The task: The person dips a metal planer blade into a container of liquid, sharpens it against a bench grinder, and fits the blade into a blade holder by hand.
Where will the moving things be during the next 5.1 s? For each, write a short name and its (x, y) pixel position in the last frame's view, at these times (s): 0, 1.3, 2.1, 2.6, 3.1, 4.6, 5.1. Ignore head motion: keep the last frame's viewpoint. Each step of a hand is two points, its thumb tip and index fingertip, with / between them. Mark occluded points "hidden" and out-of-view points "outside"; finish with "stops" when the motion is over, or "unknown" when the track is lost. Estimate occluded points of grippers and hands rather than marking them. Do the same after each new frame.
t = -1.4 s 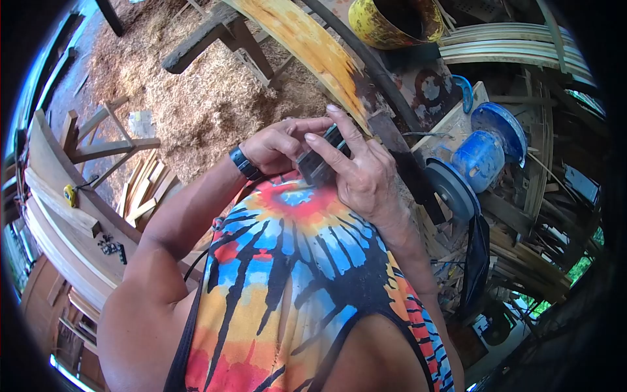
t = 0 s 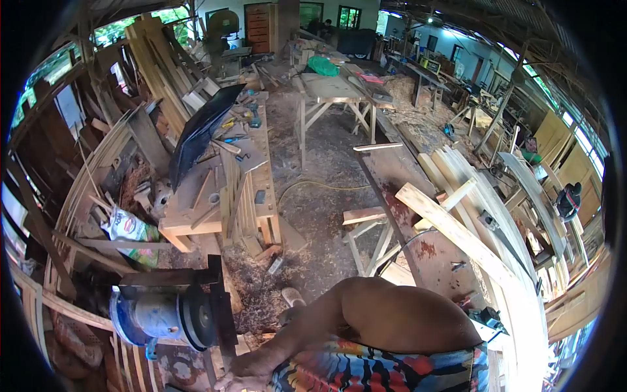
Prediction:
black blade holder with metal planer blades: hidden outside outside outside outside (213, 317) (209, 317)
left hand: (170, 372)/(149, 365) outside outside outside outside (222, 332)/(219, 336) (215, 330)/(215, 334)
right hand: outside outside outside outside outside (219, 306)/(211, 295) (215, 304)/(210, 296)

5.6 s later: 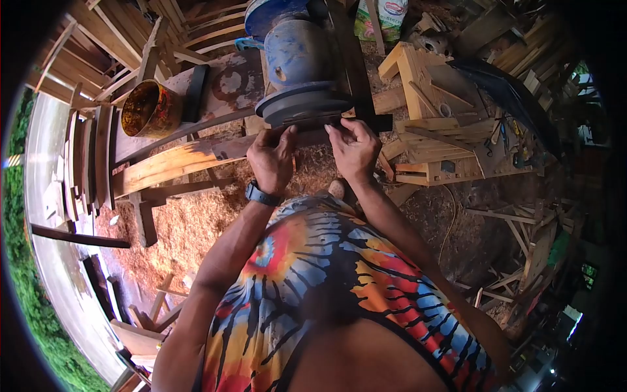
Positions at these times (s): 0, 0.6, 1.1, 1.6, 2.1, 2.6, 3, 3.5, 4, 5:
black blade holder with metal planer blades: (311, 122) (313, 118) (314, 114) (315, 114) (307, 117) (306, 116) (300, 116) (291, 116) (297, 118) (313, 116)
left hand: (292, 127)/(288, 130) (294, 125)/(290, 125) (294, 122)/(288, 125) (292, 120)/(289, 121) (287, 125)/(283, 129) (283, 123)/(282, 129) (277, 125)/(275, 130) (270, 126)/(269, 131) (272, 126)/(271, 130) (294, 122)/(292, 123)
right hand: (330, 126)/(342, 122) (333, 122)/(343, 118) (334, 122)/(342, 117) (332, 121)/(343, 117) (327, 121)/(339, 117) (322, 122)/(333, 118) (318, 122)/(330, 118) (307, 126)/(319, 119) (315, 124)/(326, 117) (332, 119)/(344, 116)

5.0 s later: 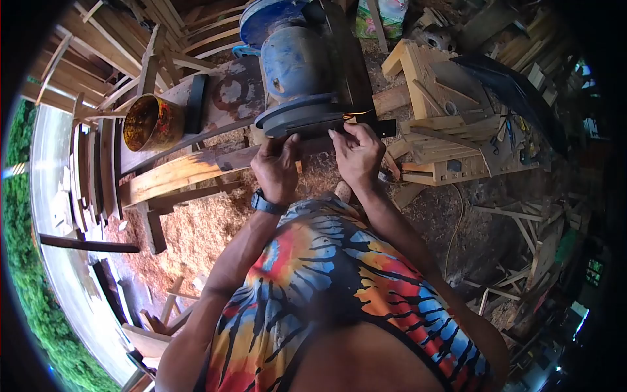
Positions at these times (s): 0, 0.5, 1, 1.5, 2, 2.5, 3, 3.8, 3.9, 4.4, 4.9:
black blade holder with metal planer blades: (313, 128) (323, 127) (315, 128) (299, 132) (293, 134) (287, 134) (297, 131) (317, 128) (319, 127) (319, 127) (309, 130)
left hand: (294, 135)/(292, 136) (303, 135)/(298, 138) (295, 136)/(291, 136) (279, 139)/(278, 141) (271, 141)/(269, 144) (263, 142)/(264, 147) (273, 141)/(271, 144) (298, 134)/(294, 137) (300, 136)/(297, 139) (302, 138)/(296, 139) (288, 138)/(284, 141)
right hand: (333, 131)/(345, 127) (342, 129)/(352, 124) (335, 130)/(345, 126) (319, 132)/(331, 129) (311, 135)/(322, 130) (304, 138)/(314, 131) (314, 135)/(325, 131) (336, 130)/(347, 127) (338, 129)/(349, 126) (338, 131)/(349, 128) (327, 131)/(339, 128)

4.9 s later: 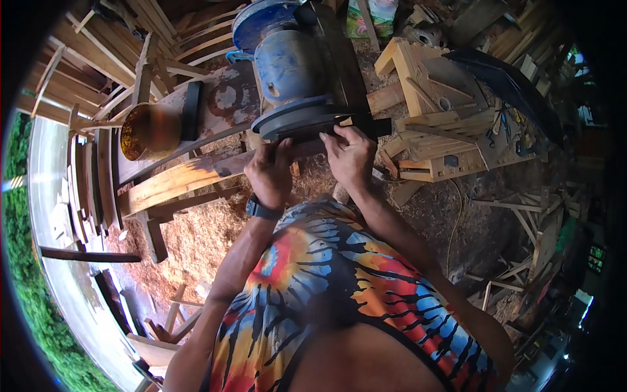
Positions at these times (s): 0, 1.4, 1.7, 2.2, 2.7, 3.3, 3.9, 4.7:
black blade holder with metal planer blades: (306, 132) (286, 135) (284, 135) (282, 136) (296, 134) (311, 132) (318, 130) (304, 133)
left hand: (286, 142)/(282, 145) (265, 146)/(265, 149) (264, 146)/(264, 150) (261, 147)/(262, 152) (274, 144)/(271, 147) (294, 140)/(288, 142) (302, 140)/(294, 149) (285, 143)/(279, 145)
right hand: (324, 133)/(335, 129) (305, 141)/(315, 133) (303, 141)/(313, 133) (303, 140)/(312, 134) (317, 135)/(327, 130) (330, 132)/(340, 127) (336, 131)/(346, 126) (323, 133)/(333, 129)

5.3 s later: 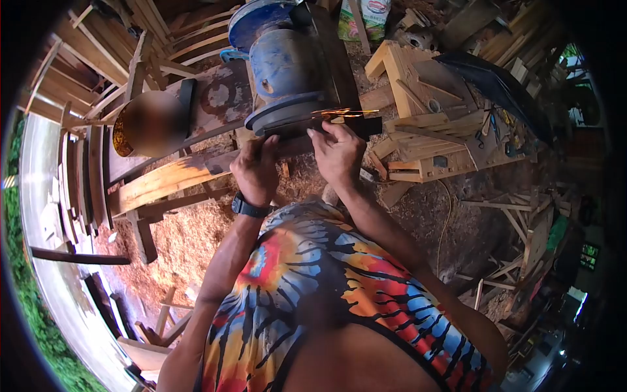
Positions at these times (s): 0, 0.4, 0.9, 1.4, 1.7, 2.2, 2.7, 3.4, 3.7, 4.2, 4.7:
black blade holder with metal planer blades: (293, 129) (288, 130) (281, 132) (294, 129) (303, 128) (312, 126) (312, 126) (299, 129) (292, 131) (304, 128) (312, 126)
left hand: (274, 138)/(268, 138) (266, 139)/(263, 142) (259, 142)/(258, 147) (274, 137)/(271, 140) (285, 137)/(280, 136) (296, 134)/(290, 137) (295, 138)/(291, 137) (284, 144)/(281, 139) (275, 140)/(271, 143) (284, 138)/(281, 137) (295, 135)/(288, 140)
right hand: (312, 129)/(323, 125) (307, 130)/(318, 128) (302, 133)/(312, 128) (311, 131)/(322, 126) (321, 128)/(333, 126) (330, 128)/(340, 123) (330, 127)/(339, 123) (318, 130)/(329, 126) (311, 131)/(321, 127) (322, 128)/(333, 124) (332, 127)/(342, 122)

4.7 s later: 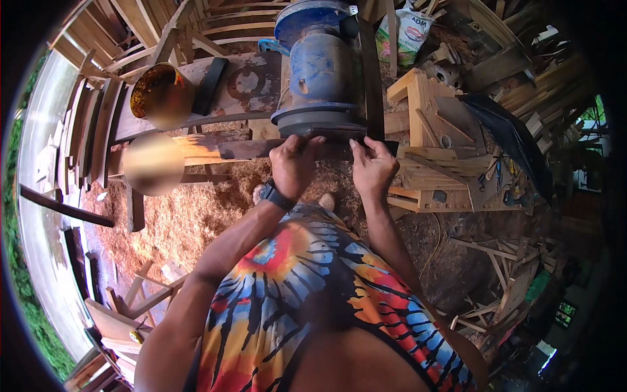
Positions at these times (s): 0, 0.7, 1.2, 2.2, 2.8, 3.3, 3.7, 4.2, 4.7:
black blade holder with metal planer blades: (337, 135) (336, 135) (327, 135) (311, 132) (305, 132) (317, 149) (262, 192) (206, 192) (177, 184)
left hand: (320, 140)/(311, 144) (319, 140)/(310, 143) (308, 138)/(303, 140) (289, 137)/(287, 142) (282, 138)/(281, 141) (292, 156)/(287, 150) (248, 193)/(242, 182) (201, 198)/(196, 177) (176, 209)/(175, 166)
right hand: (355, 141)/(365, 139) (353, 141)/(363, 140) (345, 140)/(355, 139) (329, 142)/(340, 138) (324, 142)/(334, 139) (336, 155)/(349, 149) (290, 200)/(293, 195) (225, 206)/(217, 185) (194, 199)/(189, 187)

